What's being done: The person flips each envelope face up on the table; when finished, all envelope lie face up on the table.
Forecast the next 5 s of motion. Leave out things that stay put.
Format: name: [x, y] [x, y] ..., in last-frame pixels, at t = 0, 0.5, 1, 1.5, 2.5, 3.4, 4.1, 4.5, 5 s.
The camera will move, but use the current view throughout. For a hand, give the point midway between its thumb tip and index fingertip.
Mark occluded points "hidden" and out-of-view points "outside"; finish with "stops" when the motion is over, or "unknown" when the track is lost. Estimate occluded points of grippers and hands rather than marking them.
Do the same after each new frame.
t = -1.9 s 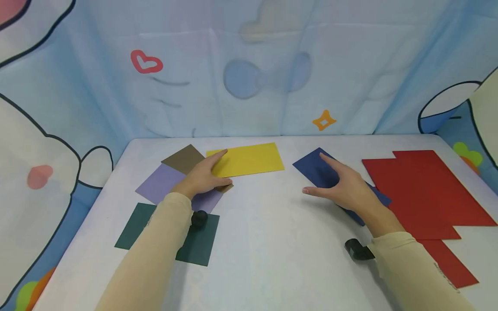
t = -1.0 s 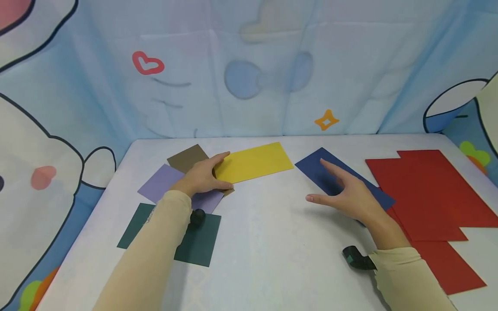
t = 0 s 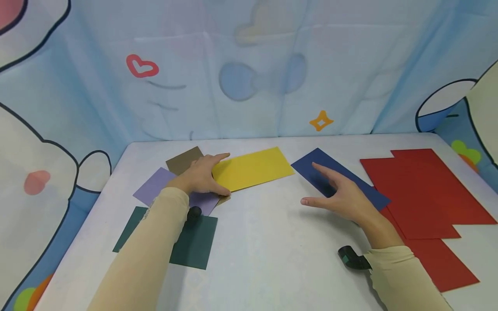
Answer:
yellow envelope: [251, 169] [258, 179] [271, 206] [278, 219] [280, 221] [282, 219] [282, 220] [280, 217] [283, 213]
left hand: [244, 173] [248, 178] [258, 203] [261, 215] [257, 217] [260, 216] [264, 216] [264, 215] [268, 214]
right hand: [320, 182] [320, 184] [319, 188] [321, 192] [324, 197] [323, 198] stops

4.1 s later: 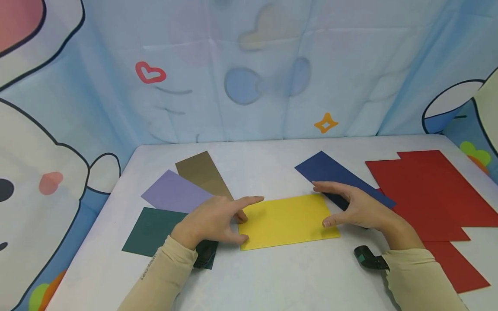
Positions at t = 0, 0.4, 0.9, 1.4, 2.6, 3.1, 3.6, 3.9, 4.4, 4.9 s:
yellow envelope: [286, 221] [285, 219] [287, 214] [290, 204] [291, 191] [290, 193] [289, 193] [288, 192] [287, 201] [281, 213]
left hand: [268, 217] [268, 216] [272, 215] [268, 200] [265, 185] [263, 183] [264, 187] [264, 187] [265, 194] [265, 205]
right hand: [327, 202] [327, 202] [327, 203] [330, 201] [335, 188] [335, 185] [336, 182] [334, 185] [326, 189] [319, 202]

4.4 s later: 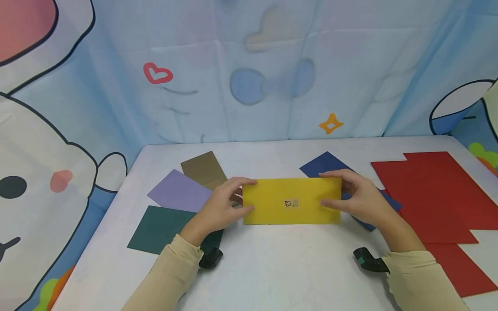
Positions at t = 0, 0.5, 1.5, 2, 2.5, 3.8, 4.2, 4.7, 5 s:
yellow envelope: [292, 201] [286, 213] [285, 220] [285, 220] [278, 196] [264, 163] stops
dark blue envelope: [349, 189] [349, 189] [349, 189] [349, 189] [349, 189] [351, 191] [352, 200] [325, 212] [312, 216]
left hand: [269, 194] [269, 205] [271, 215] [271, 213] [266, 193] [272, 171] [282, 186] [284, 204] [282, 211]
right hand: [331, 189] [324, 202] [326, 204] [353, 186] [363, 191] [372, 197] [377, 204] [355, 212] [342, 214]

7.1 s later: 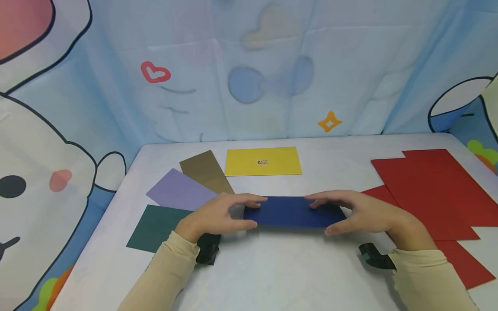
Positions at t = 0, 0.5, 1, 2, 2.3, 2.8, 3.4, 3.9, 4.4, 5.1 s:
dark blue envelope: [294, 212] [295, 204] [292, 198] [291, 197] [290, 200] [292, 203] [292, 207] [291, 212] [292, 212] [296, 210]
left hand: [275, 210] [274, 199] [270, 186] [267, 185] [268, 190] [270, 199] [268, 202] [267, 205] [268, 205] [262, 196]
right hand: [326, 212] [327, 202] [330, 187] [329, 190] [328, 196] [326, 197] [325, 202] [325, 206] [326, 207] [323, 216]

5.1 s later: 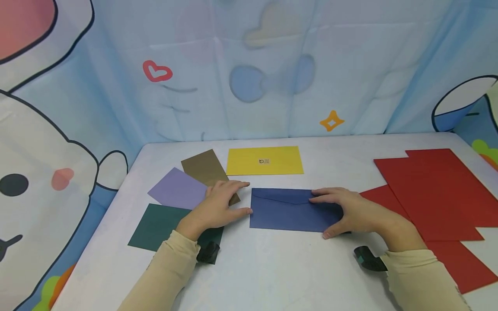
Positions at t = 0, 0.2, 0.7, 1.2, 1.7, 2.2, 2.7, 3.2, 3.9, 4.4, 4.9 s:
dark blue envelope: [298, 210] [302, 203] [305, 190] [305, 186] stops
lavender envelope: [188, 193] [188, 193] [188, 193] [188, 193] [189, 193] [192, 192] [196, 190] [198, 189] [218, 194] [254, 216] [305, 253]
brown envelope: [211, 175] [211, 175] [211, 175] [211, 175] [211, 175] [215, 175] [218, 174] [220, 172] [229, 173] stops
left hand: [264, 196] [263, 195] [262, 195] [253, 192] [239, 189] [242, 190] [248, 186] [244, 189] [261, 193] [299, 225] [313, 274]
right hand: [325, 216] [330, 210] [332, 198] [332, 194] [331, 195] [330, 197] stops

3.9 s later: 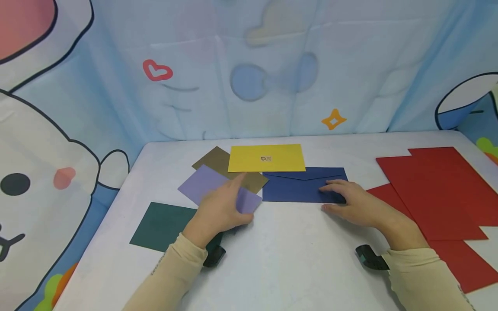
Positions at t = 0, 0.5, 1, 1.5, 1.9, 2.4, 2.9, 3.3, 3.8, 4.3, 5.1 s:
lavender envelope: [219, 194] [255, 215] [306, 252] [287, 236] [299, 238] [298, 236] [298, 235] [298, 233] [298, 219] [298, 208] [296, 210]
left hand: [262, 192] [301, 224] [314, 274] [291, 233] [289, 237] [281, 233] [279, 229] [279, 227] [279, 210] [278, 195] [278, 199]
right hand: [332, 199] [332, 199] [330, 200] [328, 218] [328, 218] [327, 226] [329, 234] [327, 230] [329, 211] [334, 194] [336, 198]

